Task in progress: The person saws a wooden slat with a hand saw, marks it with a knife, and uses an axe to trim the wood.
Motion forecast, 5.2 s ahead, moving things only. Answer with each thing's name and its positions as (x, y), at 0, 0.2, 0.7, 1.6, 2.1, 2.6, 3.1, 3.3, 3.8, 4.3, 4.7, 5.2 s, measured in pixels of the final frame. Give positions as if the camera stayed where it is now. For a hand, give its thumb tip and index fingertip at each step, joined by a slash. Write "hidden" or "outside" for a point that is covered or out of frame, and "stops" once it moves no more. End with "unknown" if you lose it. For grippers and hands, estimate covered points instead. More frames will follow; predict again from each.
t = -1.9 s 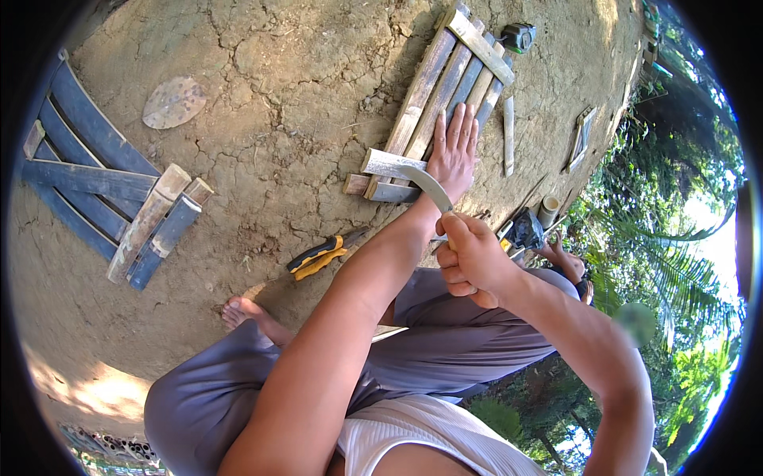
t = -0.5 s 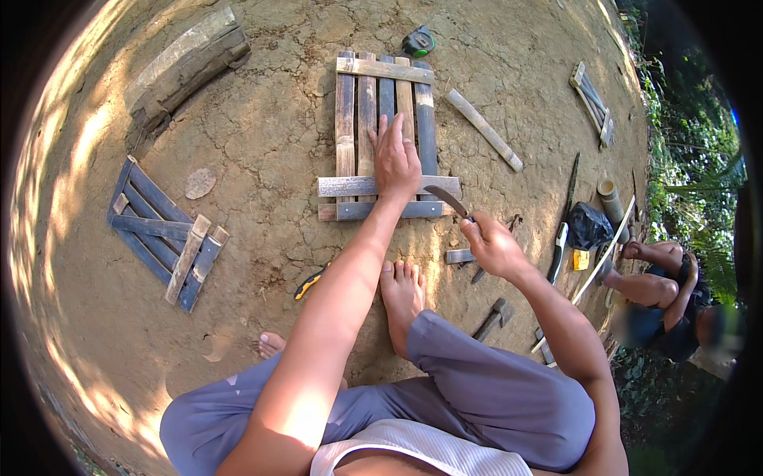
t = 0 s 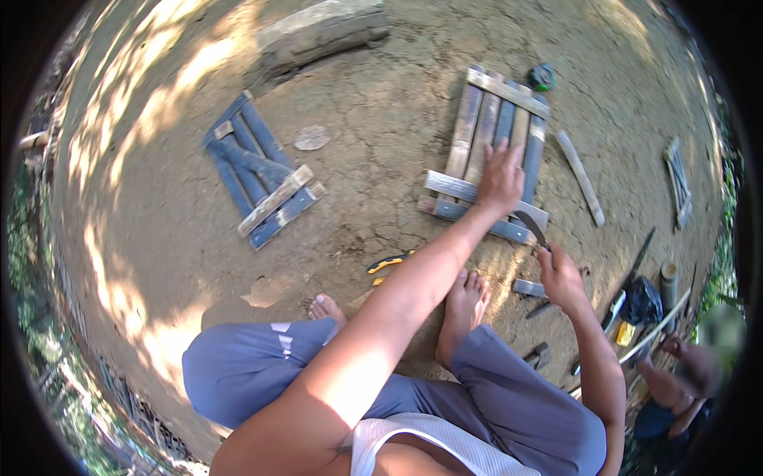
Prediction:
curved knife with wooden handle: (541, 242) (537, 233) (539, 234) (520, 220) (515, 213) (524, 220) (525, 218) (530, 213) (532, 218) (514, 199) (531, 235) (530, 307)
left hand: (514, 164)/(515, 140) (513, 165)/(514, 141) (476, 138)/(469, 122) (481, 157)/(480, 129) (483, 156)/(482, 130) (457, 163)/(443, 149) (454, 203)/(438, 198) (456, 200)/(439, 195) (460, 201)/(448, 197) (455, 194)/(437, 188) (448, 189)/(426, 179) (432, 189)/(415, 173)
right hand: (540, 247)/(543, 251) (541, 241)/(543, 251) (539, 243)/(545, 247) (521, 234)/(531, 241) (526, 230)/(539, 234) (524, 234)/(532, 246) (529, 231)/(523, 248) (540, 223)/(550, 221) (549, 232)/(558, 230) (530, 216)/(539, 217) (530, 244)/(532, 254) (517, 313)/(525, 310)

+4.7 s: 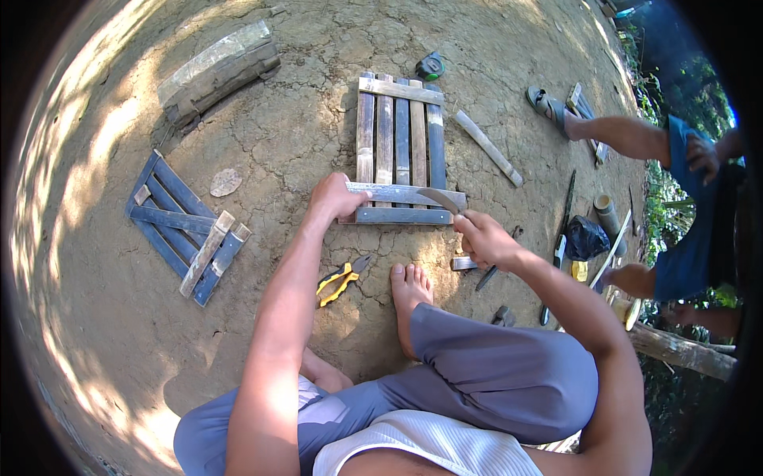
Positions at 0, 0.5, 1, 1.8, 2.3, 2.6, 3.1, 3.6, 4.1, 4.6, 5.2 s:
curved knife with wooden handle: (455, 212) (479, 278) (507, 293) (532, 270) stops
left hand: (368, 194)/(345, 190) (352, 198)/(334, 187) (346, 199)/(338, 182) (570, 319)/(572, 304) (365, 209)/(359, 187) (331, 191)/(321, 179) (335, 189)/(332, 186) stops
right hand: (458, 222)/(463, 229) (468, 288)/(474, 283) (494, 299)/(503, 296) (440, 207)/(454, 183) (464, 218)/(473, 204) (457, 203)/(461, 190) (449, 196)/(451, 187) stops

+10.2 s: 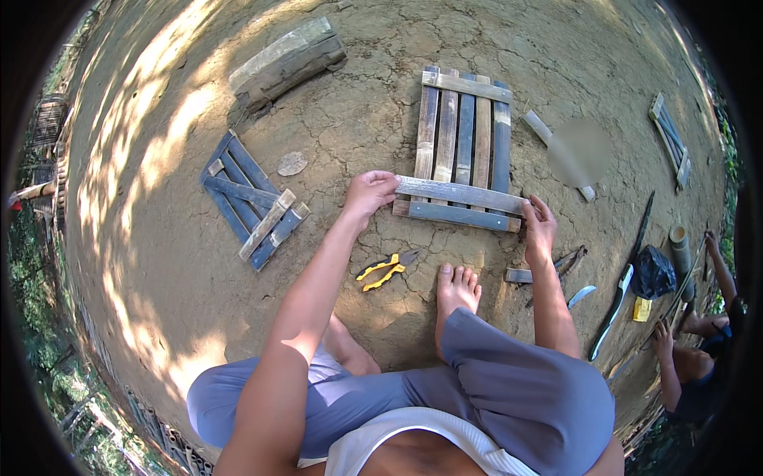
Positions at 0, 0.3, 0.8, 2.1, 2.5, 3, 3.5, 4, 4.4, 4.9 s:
small metal nail: hidden hidden hidden hidden (642, 257) (529, 239) (512, 216) (498, 198) (494, 197) (489, 199)
left hand: (393, 176)/(391, 176) (370, 164)/(361, 161) (384, 154)/(375, 142) (456, 231)/(453, 227) (499, 214)/(506, 214) (500, 201)/(529, 217) (489, 219)/(492, 215) (494, 204)/(495, 195) (491, 200)/(491, 196) (490, 200)/(488, 196)
right hand: (523, 200)/(528, 194) (567, 236)/(572, 231) (635, 309)/(639, 306) (656, 267)/(659, 266) (644, 268)/(645, 263) (540, 237)/(536, 232) (520, 207)/(521, 203) (507, 200)/(506, 198) (505, 211)/(509, 198) (574, 336)/(578, 334)

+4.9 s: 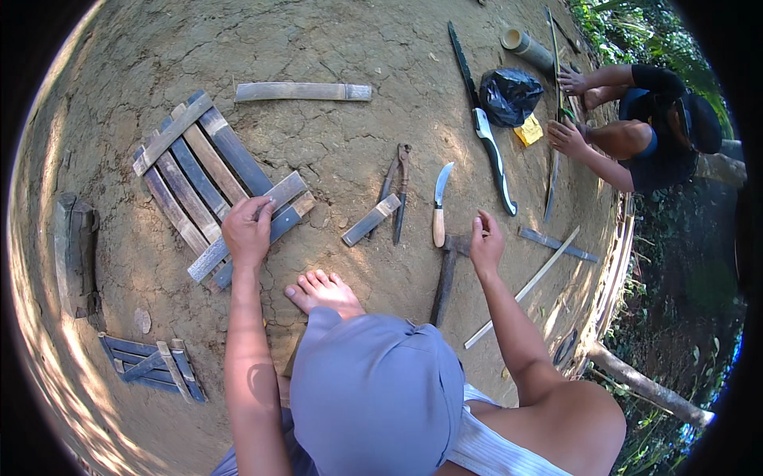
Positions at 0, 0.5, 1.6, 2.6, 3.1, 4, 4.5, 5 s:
small axe: (447, 274) (449, 271) (233, 258) (232, 258) (229, 255) (275, 183) stops
left hand: (271, 203)/(267, 201) (274, 203)/(271, 201) (276, 201)/(274, 200) (268, 197)/(270, 197) (254, 184)/(250, 180) (203, 258)/(208, 263) (204, 261)/(211, 268) (200, 266)/(210, 267)
right hand: (475, 221)/(478, 214) (454, 285)/(461, 276) (321, 224)/(320, 197) (332, 227)/(332, 194) (332, 229)/(330, 197) (306, 175)/(315, 167) stops

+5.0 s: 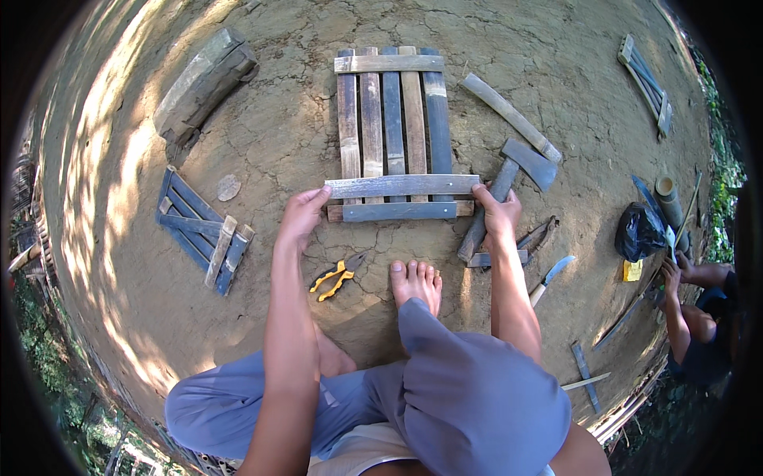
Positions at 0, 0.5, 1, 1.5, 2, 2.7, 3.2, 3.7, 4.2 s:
small axe: (503, 184) (504, 184) (502, 185) (502, 185) (502, 185) (503, 186) (504, 185) (494, 220) (517, 237)
left hand: (331, 186)/(335, 193) (331, 187)/(333, 191) (329, 188)/(331, 191) (328, 188)/(328, 190) (330, 187)/(330, 190) (325, 180)/(315, 177) (433, 140)/(424, 121) (424, 148)/(425, 131) (427, 144)/(428, 128)

